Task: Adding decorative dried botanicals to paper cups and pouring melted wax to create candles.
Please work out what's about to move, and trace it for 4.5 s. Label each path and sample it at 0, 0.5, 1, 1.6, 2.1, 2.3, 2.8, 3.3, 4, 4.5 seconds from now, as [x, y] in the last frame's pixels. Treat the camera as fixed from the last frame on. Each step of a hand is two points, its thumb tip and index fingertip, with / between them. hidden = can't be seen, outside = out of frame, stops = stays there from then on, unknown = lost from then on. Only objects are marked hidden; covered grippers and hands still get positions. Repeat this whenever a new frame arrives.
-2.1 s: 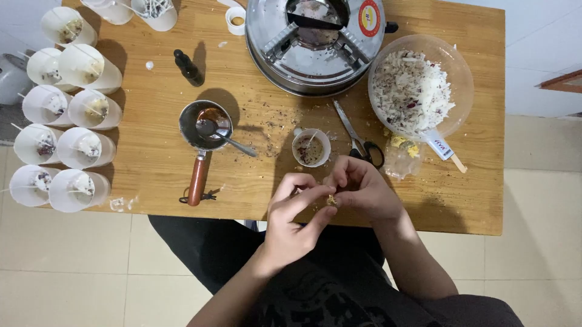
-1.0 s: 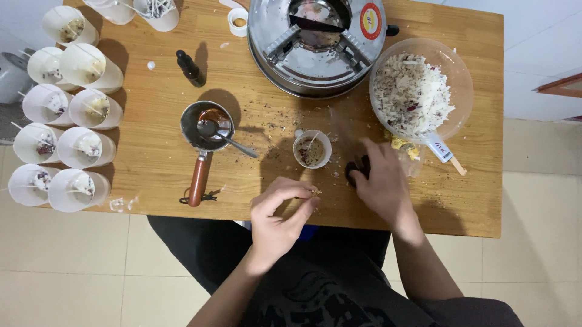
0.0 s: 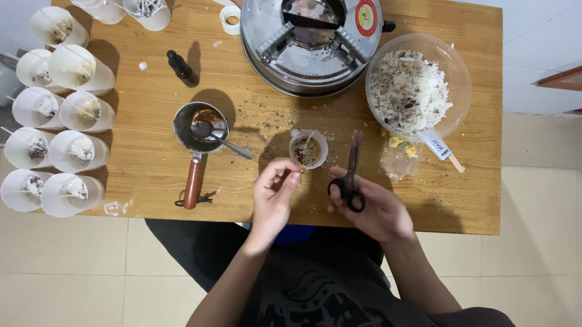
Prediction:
black-handled scissors: [350, 177] [332, 189] [328, 187] stops
small yellow dried flower: [301, 168] [297, 159] [301, 159] stops
left hand: [297, 172]/[299, 171] [288, 163]/[285, 162] [297, 162]/[289, 162] [300, 161]/[289, 160] [298, 159]/[287, 161] stops
right hand: [361, 190]/[331, 169] [331, 215]/[325, 189] [328, 208]/[319, 186] [327, 209]/[321, 186] [329, 206]/[321, 186] stops

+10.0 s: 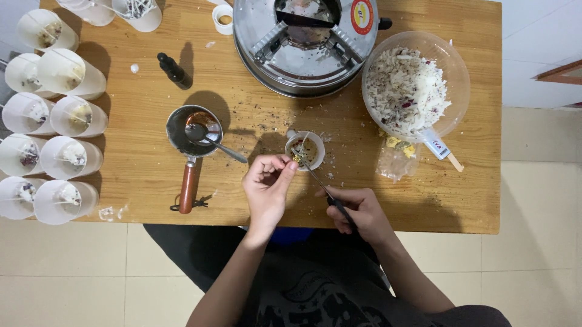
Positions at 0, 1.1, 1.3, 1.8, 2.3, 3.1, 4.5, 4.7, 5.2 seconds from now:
black-handled scissors: [325, 189] [326, 189] [327, 189] [328, 185] [350, 166] [343, 170] [361, 181] stops
small yellow dried flower: [296, 159] [297, 158] [297, 158] [296, 154] [275, 144] [277, 146] [296, 152] stops
left hand: [294, 161]/[283, 167] [296, 161]/[284, 167] [296, 161]/[284, 167] [295, 158]/[284, 165] [275, 147]/[264, 156] [277, 150]/[267, 156] [293, 158]/[286, 161] stops
right hand: [326, 211]/[319, 192] [327, 212]/[320, 192] [327, 212]/[322, 190] [328, 204]/[321, 188] [345, 181]/[348, 168] [335, 184]/[343, 171] [348, 190]/[362, 176] stops

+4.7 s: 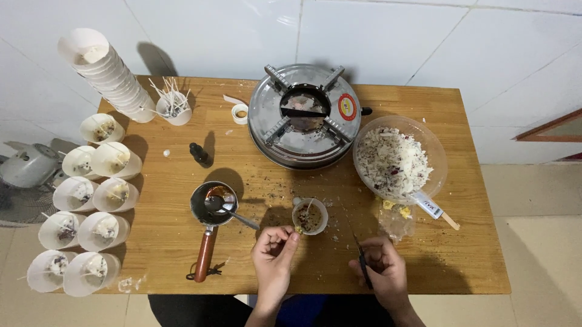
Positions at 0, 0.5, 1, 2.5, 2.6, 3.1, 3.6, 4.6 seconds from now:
small yellow dried flower: [298, 230] [300, 226] [300, 227] [301, 218] stops
left hand: [296, 236]/[290, 238] [298, 233]/[292, 235] [299, 233]/[292, 235] [298, 223]/[293, 228] stops

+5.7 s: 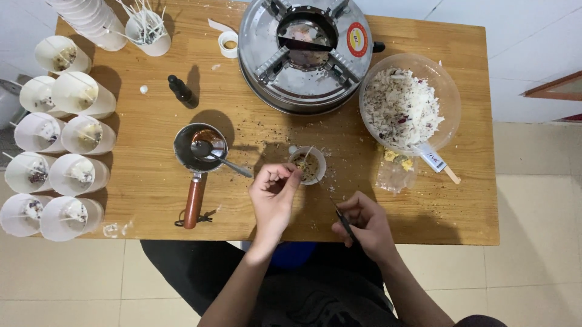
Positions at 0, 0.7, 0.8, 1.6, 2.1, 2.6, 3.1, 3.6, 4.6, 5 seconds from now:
black-handled scissors: [337, 213] [336, 210] [336, 210] [336, 211] [354, 207] [359, 184] [352, 188] [343, 200] stops
small yellow dried flower: [298, 168] [301, 169] [301, 169] [301, 170] hidden hidden hidden hidden [328, 199] [328, 199]
left hand: [301, 170]/[291, 177] [304, 171]/[294, 179] [304, 171]/[294, 179] [302, 171]/[292, 178] [310, 182]/[307, 190] [339, 205]/[346, 207] [323, 209]/[349, 203] [360, 252]/[352, 186] [368, 265]/[387, 209] [311, 206]/[282, 174]
right hand: [332, 228]/[340, 210] [331, 224]/[337, 213] [331, 225]/[336, 212] [330, 226]/[336, 212] [346, 216]/[355, 203] [367, 203]/[367, 181] [366, 193]/[364, 179] [363, 279]/[351, 197] [362, 226]/[382, 170] [324, 190]/[340, 146]

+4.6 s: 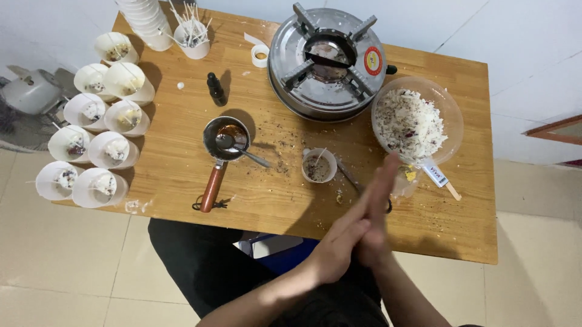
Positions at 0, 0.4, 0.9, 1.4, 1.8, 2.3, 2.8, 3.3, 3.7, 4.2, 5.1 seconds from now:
paper cup with wax, wick and botanicals: [319, 165] [319, 165] [320, 174] [321, 197] [205, 108] [157, 56] [156, 54] [157, 65] stops
small steel pot with wooden handle: [226, 139] [226, 139] [226, 139] [226, 139] [226, 139] [226, 139] [226, 139] [226, 139] [226, 139] [230, 139] [385, 54]
metal spoon: [243, 152] [243, 152] [243, 152] [243, 152] [243, 152] [243, 152] [243, 152] [243, 152] [243, 152] [235, 144] [431, 102]
left hand: [373, 244]/[394, 191] [321, 200]/[299, 166] [323, 197]/[304, 155] [329, 216]/[297, 166] [221, 124]/[183, 93] [175, 68]/[136, 50] [173, 64]/[138, 48] [165, 70]/[134, 63] [229, 185]/[215, 178] [227, 177]/[235, 183] [359, 102]/[365, 100]
right hand: [369, 213]/[390, 166] [335, 187]/[353, 147] [346, 177]/[352, 145] [384, 182]/[400, 158] [406, 188]/[421, 165] [408, 190]/[424, 168] [408, 192]/[429, 171] [388, 193]/[395, 178] [273, 181]/[284, 144] [241, 150]/[234, 142] [457, 95]/[452, 99]

